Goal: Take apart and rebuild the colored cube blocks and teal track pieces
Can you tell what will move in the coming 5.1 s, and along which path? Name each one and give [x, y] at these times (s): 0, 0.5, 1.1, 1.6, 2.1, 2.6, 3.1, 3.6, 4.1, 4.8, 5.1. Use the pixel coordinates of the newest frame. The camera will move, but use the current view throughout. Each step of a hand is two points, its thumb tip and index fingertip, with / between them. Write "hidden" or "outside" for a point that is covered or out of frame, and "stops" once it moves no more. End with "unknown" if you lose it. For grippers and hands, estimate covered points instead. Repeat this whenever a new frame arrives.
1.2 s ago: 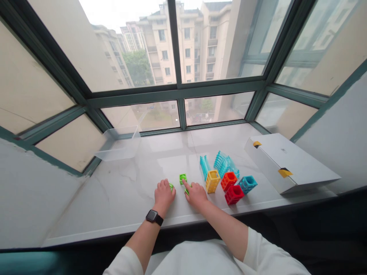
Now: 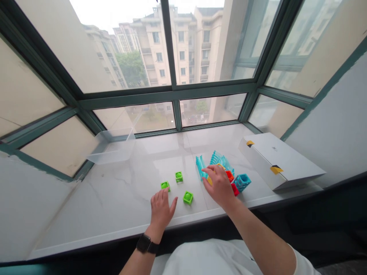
yellow cube block: [211, 174] [214, 171] [211, 176] [209, 174] [156, 168] [166, 174] [172, 179] [190, 184] [196, 194] [188, 187] [188, 187]
yellow cube block: [210, 180] [212, 178] [209, 182] [206, 179] [157, 175] [165, 180] [170, 185] [159, 181] [167, 173] stops
yellow cube block: [208, 185] [210, 184] [206, 184] [203, 184] [157, 183] [165, 187] [169, 192] hidden hidden [171, 192] [179, 179]
orange cube block: [229, 176] hidden hidden [218, 174] [190, 170] [183, 178] [184, 183] [177, 182] stops
orange cube block: hidden hidden hidden [214, 183] [186, 179] [175, 177] stops
orange cube block: hidden hidden hidden [211, 188] [183, 183] [175, 186] stops
left hand: [174, 197]/[169, 189] [209, 190]/[207, 178] [212, 189]/[209, 176] [209, 188]/[205, 173] [163, 181]/[156, 175] [168, 187]/[164, 180] [173, 194]/[171, 190] [162, 186]/[159, 186] [169, 178]/[164, 175] [171, 198]/[173, 184] [166, 184]/[162, 177]
right hand: [206, 175]/[203, 170] [216, 173]/[215, 167] [214, 177]/[214, 179] [218, 177]/[219, 163] [187, 176]/[188, 162] [184, 182]/[183, 173] [185, 184]/[184, 174] [190, 187]/[190, 178] [198, 192]/[194, 191] [171, 194]/[170, 186] [182, 180]/[181, 173]

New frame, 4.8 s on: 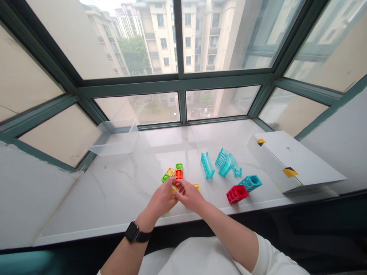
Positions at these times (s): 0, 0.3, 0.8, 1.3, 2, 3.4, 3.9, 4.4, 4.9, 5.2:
green cube block: [179, 167] [179, 167] [179, 167] [179, 167] [180, 172] [187, 176] stops
green cube block: [192, 201] [192, 201] [192, 201] [192, 201] [192, 201] [191, 198] [193, 186] [186, 173] [192, 177] [192, 177]
yellow cube block: [174, 189] [184, 178] [185, 178] hidden hidden [187, 188] stops
orange cube block: [188, 190] [188, 190] [188, 190] [188, 190] [188, 190] [187, 190] [193, 196] stops
orange cube block: [179, 174] [179, 174] [179, 174] [179, 174] [170, 180] [176, 179] stops
orange cube block: [179, 183] [179, 183] [179, 183] [179, 183] hidden [174, 191] [181, 204] stops
left hand: [175, 196]/[178, 182] [170, 180]/[165, 174] [170, 180]/[167, 178] [174, 186]/[175, 185] [166, 184]/[168, 185] [166, 184]/[171, 186] [171, 193]/[173, 195] [181, 189]/[174, 175] [177, 191]/[174, 183] [176, 191]/[174, 183]
right hand: [175, 192]/[174, 183] [187, 178]/[185, 170] [189, 174]/[189, 173] [183, 179]/[179, 174] [177, 180]/[175, 179] [194, 196]/[182, 193] [197, 188]/[188, 181] [188, 170]/[185, 168] [195, 181]/[191, 169] [196, 188]/[191, 175]

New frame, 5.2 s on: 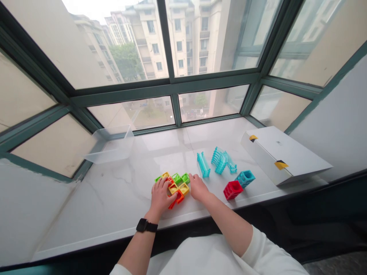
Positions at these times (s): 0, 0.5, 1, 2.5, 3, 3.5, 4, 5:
red cube block pair: [236, 188] [212, 183] [188, 177] [184, 180] [184, 179] [184, 181] [185, 181] [177, 183]
red cube block pair: [229, 192] [228, 193] [172, 181] [169, 186] [170, 190] [168, 191] [163, 185] [163, 185]
blue cube block: [248, 176] [248, 176] [248, 176] [248, 176] [248, 176] [248, 176] [248, 176] [241, 177]
left hand: [175, 192]/[172, 184] [178, 186]/[174, 178] [170, 185]/[171, 175] [168, 191]/[169, 183] [169, 197]/[174, 191] [184, 203]/[183, 196] [168, 201]/[166, 192] [166, 208]/[165, 198]
right hand: [194, 188]/[189, 175] [238, 190]/[227, 185] [187, 181]/[184, 171] [186, 185]/[183, 176] [184, 184]/[183, 173] [187, 183]/[184, 176] [183, 193]/[182, 181] [233, 174]/[234, 165]

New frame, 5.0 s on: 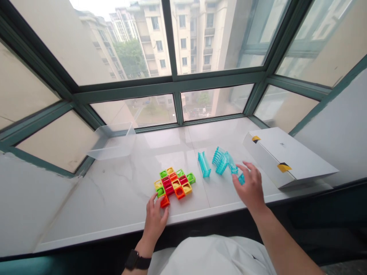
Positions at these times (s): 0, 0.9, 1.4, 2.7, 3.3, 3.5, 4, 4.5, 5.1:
green cube block: [191, 178] [191, 178] [191, 178] hidden hidden hidden [184, 185] [164, 191] [156, 184]
blue cube block: [241, 179] [186, 175] [183, 162] [172, 175] [166, 179] stops
blue cube block: hidden [178, 179] [177, 166] [169, 188] [161, 189] [157, 190] [157, 188] [154, 194] hidden
blue cube block: hidden [166, 198] [156, 200] stops
left hand: [166, 206]/[164, 197] [175, 196]/[170, 182] [176, 202]/[172, 185] [164, 193]/[164, 181] [166, 193]/[155, 183] [162, 193]/[153, 184] [162, 193]/[152, 184] [158, 199]/[152, 190] [166, 196]/[157, 186]
right hand: [234, 175]/[235, 166] [183, 178]/[184, 169] [180, 163]/[183, 158] [177, 170]/[175, 169] [183, 182]/[180, 175] [181, 186]/[177, 177] [187, 187]/[185, 181] [168, 192]/[167, 185] [169, 180]/[164, 174]

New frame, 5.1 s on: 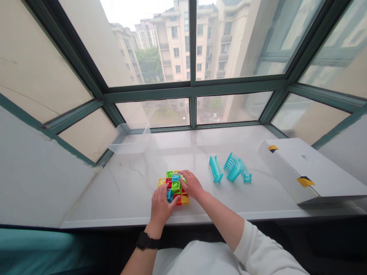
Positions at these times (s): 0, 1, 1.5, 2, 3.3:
straight teal track pieces: [216, 169] [216, 169] [213, 166] [209, 170] [199, 190]
left hand: [177, 195]/[169, 184] [168, 196]/[159, 184] [179, 192]/[177, 182] [207, 172]/[207, 170] [196, 205]/[203, 201]
right hand: [180, 180]/[177, 174] [196, 176]/[194, 169] [209, 173]/[215, 163] [208, 175]/[211, 169] [215, 189]/[213, 182]

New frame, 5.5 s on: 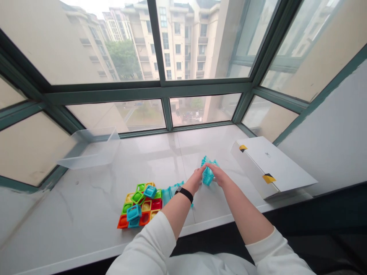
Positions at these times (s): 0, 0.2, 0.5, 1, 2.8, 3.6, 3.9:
curved teal track pieces: [208, 171] [203, 174] [185, 176] [179, 195] [198, 187] [175, 188] [175, 188]
left hand: [205, 165]/[203, 167] [203, 168]/[198, 167] [186, 178]/[179, 173] [177, 202]/[168, 192] [170, 203]/[171, 191] [174, 200]/[172, 188] [173, 201]/[171, 187]

